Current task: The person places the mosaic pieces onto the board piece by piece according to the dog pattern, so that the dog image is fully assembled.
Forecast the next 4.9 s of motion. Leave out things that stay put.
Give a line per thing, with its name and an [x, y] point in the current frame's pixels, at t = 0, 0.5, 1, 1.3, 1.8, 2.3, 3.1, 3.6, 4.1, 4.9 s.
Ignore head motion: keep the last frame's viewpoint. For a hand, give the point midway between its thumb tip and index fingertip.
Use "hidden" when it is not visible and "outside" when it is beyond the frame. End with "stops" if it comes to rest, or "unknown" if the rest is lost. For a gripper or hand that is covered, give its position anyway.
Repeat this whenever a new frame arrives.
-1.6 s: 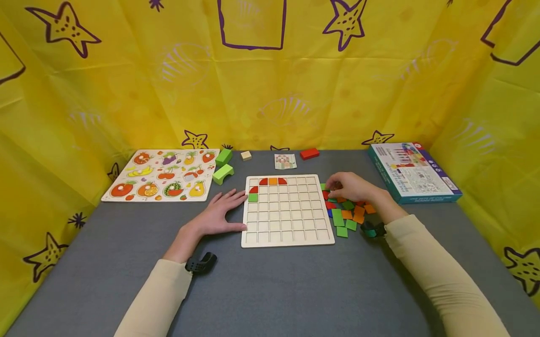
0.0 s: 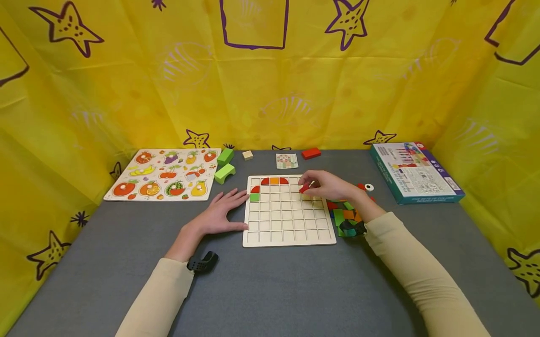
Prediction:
red quarter-circle tile: [305, 189] [285, 197] [267, 202] [261, 203] [254, 206] stops
right hand: [300, 191] [280, 199] [264, 202] [259, 204] [250, 206] [248, 207] [273, 195] [308, 183] [332, 186] [329, 187]

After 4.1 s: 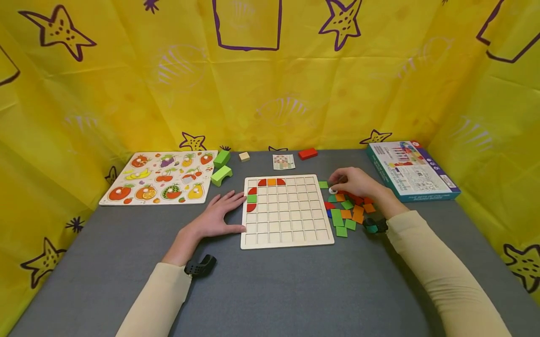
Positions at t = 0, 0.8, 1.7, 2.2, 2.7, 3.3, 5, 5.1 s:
round white eye tile: [332, 190] [330, 187] [285, 188] [265, 188] stops
right hand: [329, 186] [326, 187] [281, 187] [262, 188] [258, 189] [258, 190] [338, 181] [340, 182]

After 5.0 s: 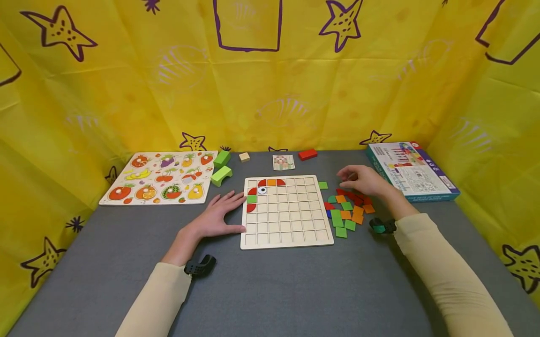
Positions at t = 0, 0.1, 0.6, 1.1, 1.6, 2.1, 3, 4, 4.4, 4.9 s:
red triangle tile: [360, 195] [360, 195] [360, 195] [360, 195] [358, 191] [324, 190] [274, 190] stops
right hand: [338, 181] [340, 183] [353, 191] [360, 196] [355, 192] [324, 187] [270, 187] [276, 184] [301, 180] [336, 178]

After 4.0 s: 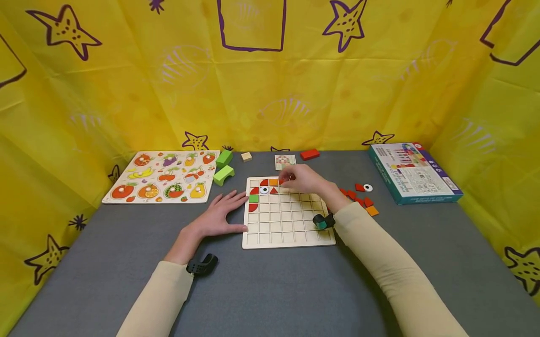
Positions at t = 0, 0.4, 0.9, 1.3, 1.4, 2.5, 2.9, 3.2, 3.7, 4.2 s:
round white eye tile: [368, 187] [368, 187] [368, 187] [368, 187] [368, 187] [367, 187] [363, 184] [352, 182] [333, 183] [313, 186]
right hand: [278, 184] [303, 180] [338, 178] [353, 179] [356, 180] [364, 187] [359, 183] [348, 182] [330, 182] [310, 184]

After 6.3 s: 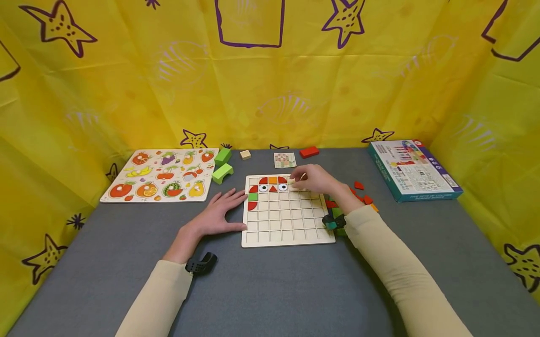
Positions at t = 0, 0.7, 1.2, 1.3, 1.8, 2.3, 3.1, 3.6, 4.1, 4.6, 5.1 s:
red quarter-circle tile: [359, 185] [359, 185] [359, 185] [359, 185] [356, 184] [331, 186] [290, 190] [283, 195] stops
right hand: [290, 183] [335, 175] [356, 183] [356, 184] [353, 183] [326, 181] [285, 188] [278, 193] [278, 195] [304, 185] [336, 184]

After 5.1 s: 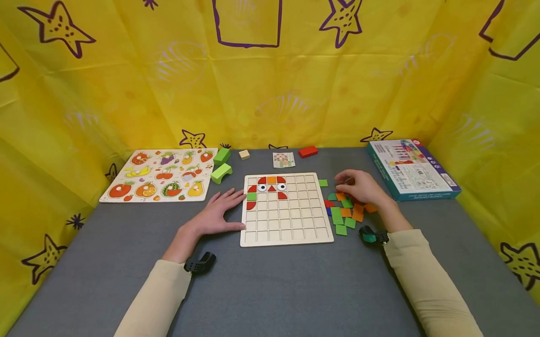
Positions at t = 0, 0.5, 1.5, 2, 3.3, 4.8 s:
red quarter-circle tile: [340, 188] [340, 187] [336, 188] [311, 196] [282, 203] [282, 204]
right hand: [334, 184] [336, 189] [333, 185] [308, 193] [280, 205] [346, 186]

